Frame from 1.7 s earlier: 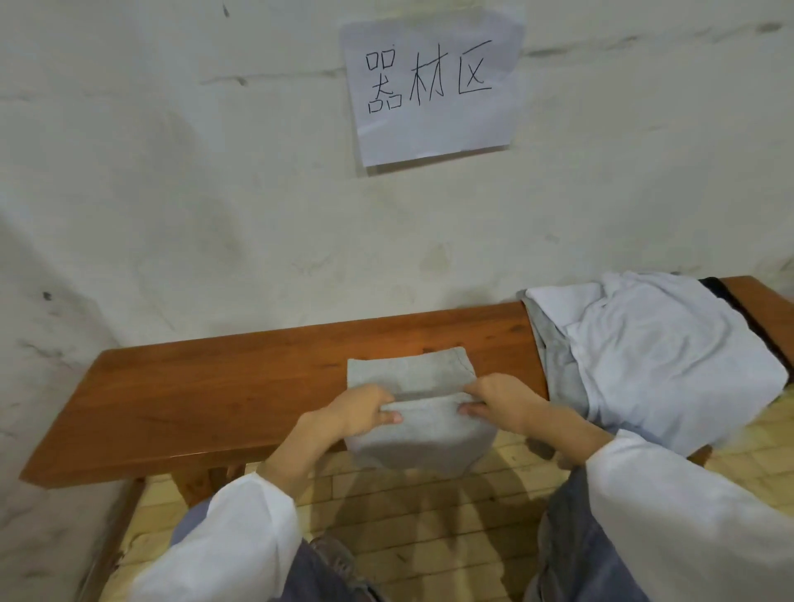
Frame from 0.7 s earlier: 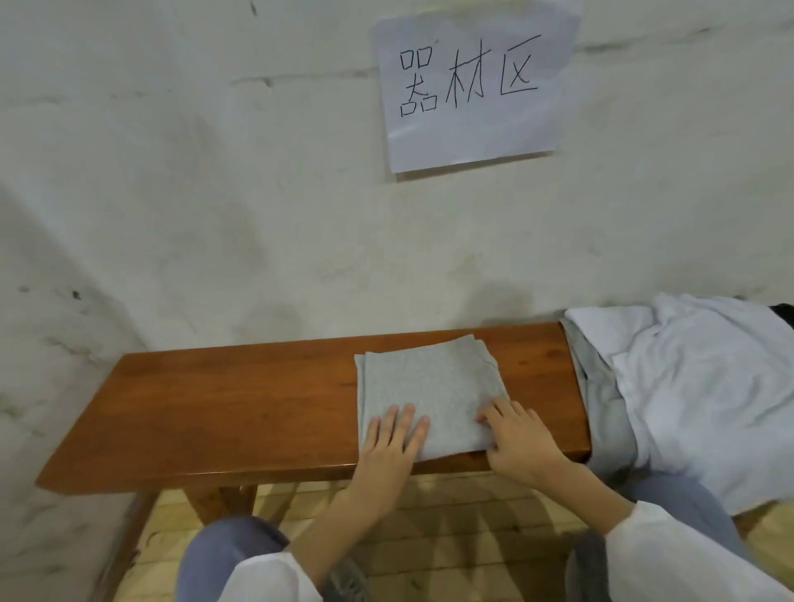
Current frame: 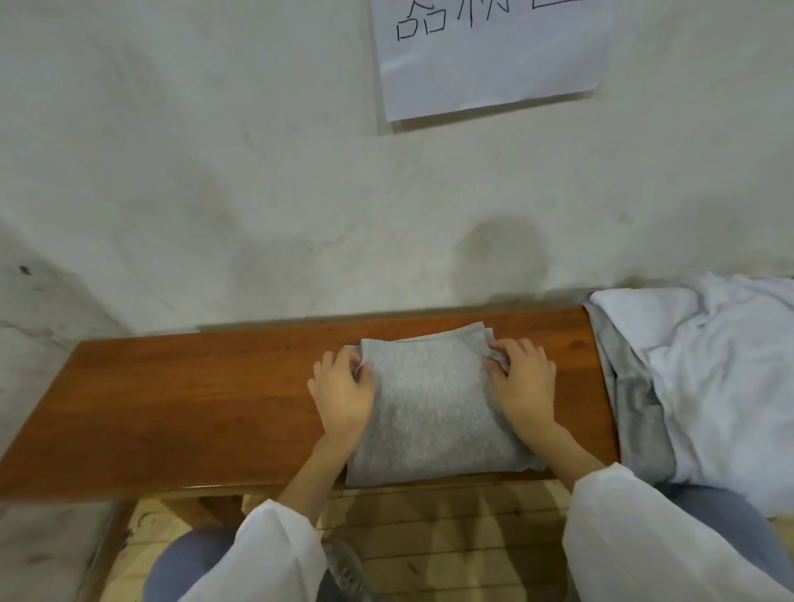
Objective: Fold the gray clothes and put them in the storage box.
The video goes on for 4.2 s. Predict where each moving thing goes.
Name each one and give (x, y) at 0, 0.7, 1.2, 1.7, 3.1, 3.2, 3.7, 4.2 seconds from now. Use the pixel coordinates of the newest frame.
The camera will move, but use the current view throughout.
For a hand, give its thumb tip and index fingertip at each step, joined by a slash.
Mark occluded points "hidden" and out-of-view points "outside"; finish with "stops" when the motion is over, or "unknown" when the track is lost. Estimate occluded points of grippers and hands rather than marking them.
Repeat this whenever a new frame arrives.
gray garment: (432, 406) (422, 396) (420, 407) (420, 425) outside outside outside outside
left hand: (365, 362)/(360, 366) (417, 393)/(400, 360) (450, 432)/(438, 397) (372, 435)/(352, 451) outside outside outside outside
right hand: (489, 354)/(491, 343) (427, 393)/(436, 355) (453, 408)/(458, 373) (493, 405)/(519, 420) outside outside outside outside

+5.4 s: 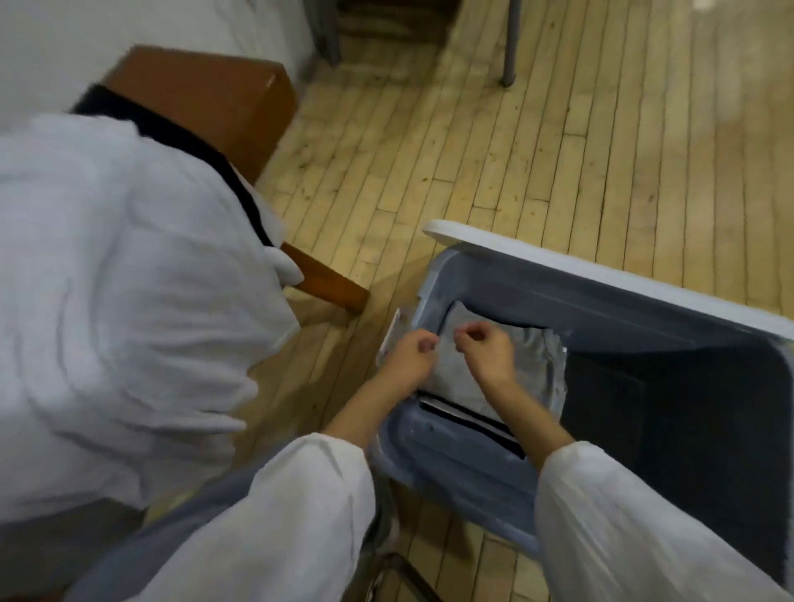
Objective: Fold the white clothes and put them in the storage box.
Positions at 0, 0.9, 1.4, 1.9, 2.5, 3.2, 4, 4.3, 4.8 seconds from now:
white tank top: (143, 298) (117, 272) (70, 300) outside outside outside outside outside outside
left hand: (430, 351)/(439, 344) outside outside outside outside outside outside outside outside
right hand: (459, 333)/(456, 336) outside/(23, 317) outside outside outside outside outside outside outside

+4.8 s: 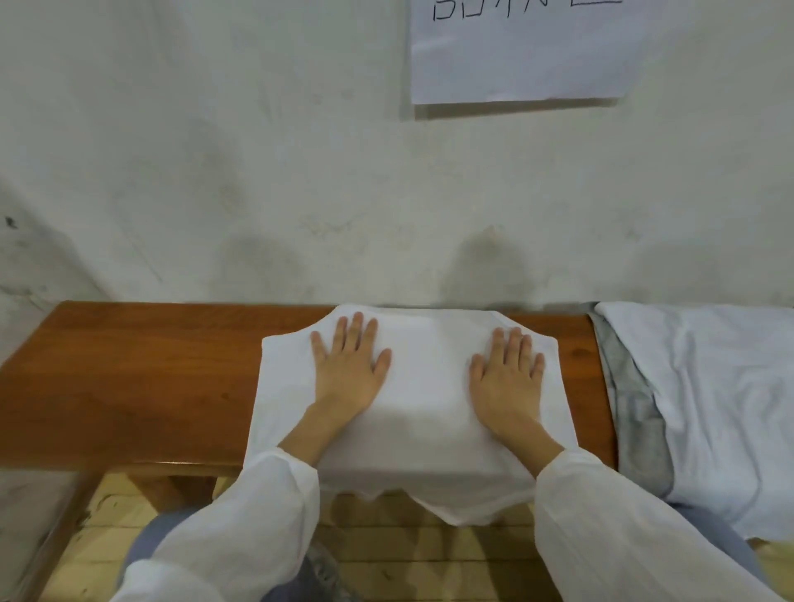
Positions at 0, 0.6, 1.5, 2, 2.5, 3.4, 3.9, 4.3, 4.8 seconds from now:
white tank top: (422, 403) (422, 408) (419, 412) (414, 412) (414, 414) (422, 449) (417, 416) (419, 421) (420, 398)
left hand: (383, 346)/(369, 314) (356, 371)/(338, 336) (340, 491)/(339, 506) (309, 501)/(300, 487) (300, 523)/(293, 526) (284, 362)/(285, 363) (263, 355)/(266, 358) (220, 340)/(233, 343) (267, 309)/(271, 333)
right hand: (479, 354)/(505, 326) (497, 376)/(534, 345) (525, 501)/(519, 507) (490, 514)/(499, 500) (507, 524)/(508, 536) (567, 413)/(554, 408) (579, 380)/(574, 388) (631, 380)/(618, 387) (588, 324)/(582, 335)

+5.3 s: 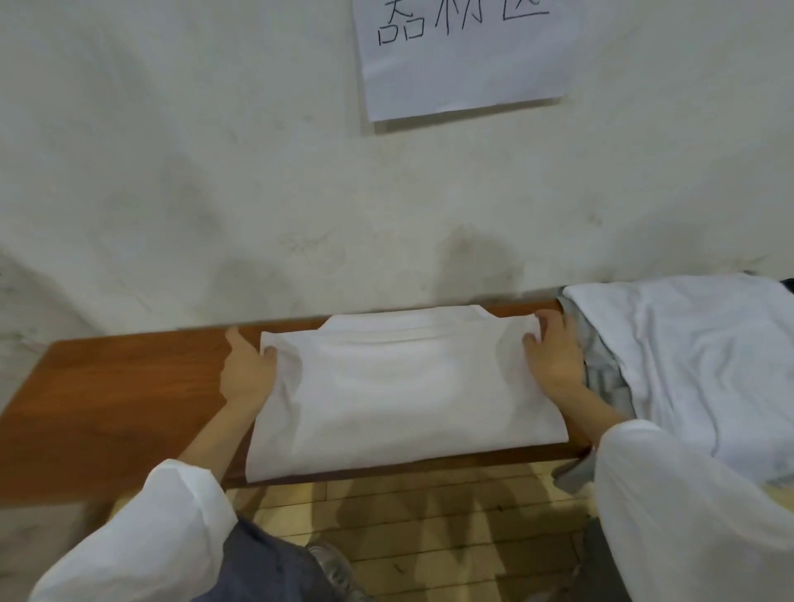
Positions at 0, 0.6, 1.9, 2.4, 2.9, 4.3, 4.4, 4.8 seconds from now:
white tank top: (404, 395) (406, 397) (407, 401) (405, 399) (405, 402) (425, 462) (427, 460) (430, 470)
left hand: (268, 347)/(233, 332) (269, 421)/(268, 446) (317, 511)/(332, 450) (294, 486)/(314, 445) (290, 469)/(305, 437) (362, 552)/(338, 493) (341, 592)/(348, 526) (309, 585)/(316, 557)
right hand: (529, 331)/(538, 316) (543, 412)/(555, 388) (518, 457)/(498, 421) (535, 522)/(509, 451) (533, 453)/(520, 437) (492, 536)/(494, 442) (512, 547)/(494, 448) (528, 529)/(514, 452)

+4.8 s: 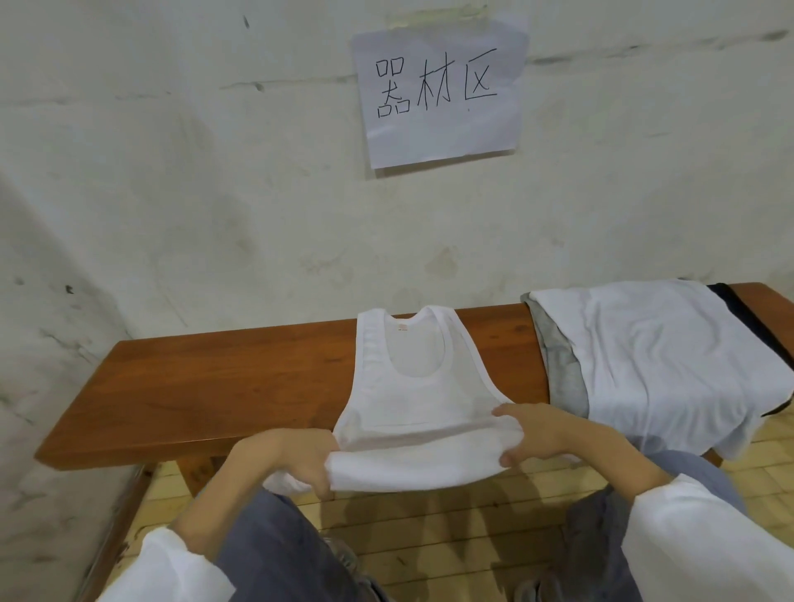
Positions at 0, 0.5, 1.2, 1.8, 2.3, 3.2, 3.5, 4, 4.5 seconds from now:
white tank top: (419, 416) (415, 372) (408, 362) (422, 379) (412, 374) (412, 390) (409, 395) (407, 396) (411, 403)
left hand: (328, 495)/(332, 480) (320, 329)/(326, 336) (375, 340)/(363, 323) (413, 365)/(416, 343) (393, 372)/(385, 361) (418, 421)/(399, 390) (405, 429)/(391, 366) (385, 429)/(375, 368) (384, 390)/(366, 404)
right hand: (496, 458)/(486, 409) (508, 307)/(497, 311) (437, 338)/(454, 319) (430, 356)/(464, 338) (414, 351)/(417, 322) (436, 427)/(426, 367) (445, 425)/(430, 375) (450, 443)/(443, 385) (458, 394)/(445, 397)

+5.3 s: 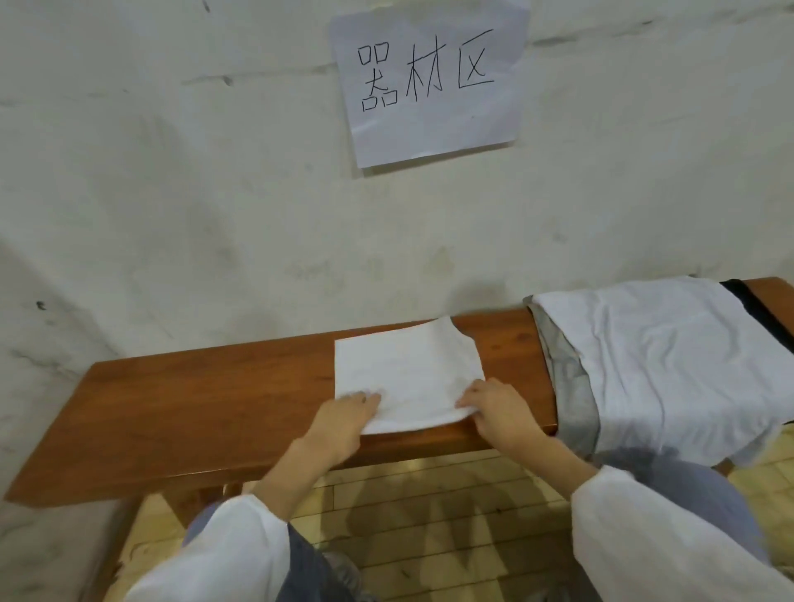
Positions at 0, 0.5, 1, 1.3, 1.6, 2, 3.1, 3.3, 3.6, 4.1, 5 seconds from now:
white tank top: (407, 376) (410, 392) (404, 389) (402, 389) (402, 376) (408, 381) (511, 400) (651, 440) outside outside outside
left hand: (355, 418)/(379, 391) (347, 357)/(340, 348) (337, 343)/(333, 344) (337, 340)/(333, 333) (405, 371)/(399, 363) (402, 390)/(394, 365) (454, 400)/(469, 391) (593, 415)/(609, 405) outside outside outside
right hand: (468, 405)/(452, 397) (461, 346)/(459, 336) (447, 316)/(450, 318) (432, 319)/(434, 314) (413, 365)/(419, 360) (431, 377)/(429, 362) (599, 400)/(594, 383) (772, 491)/(727, 442) outside outside outside

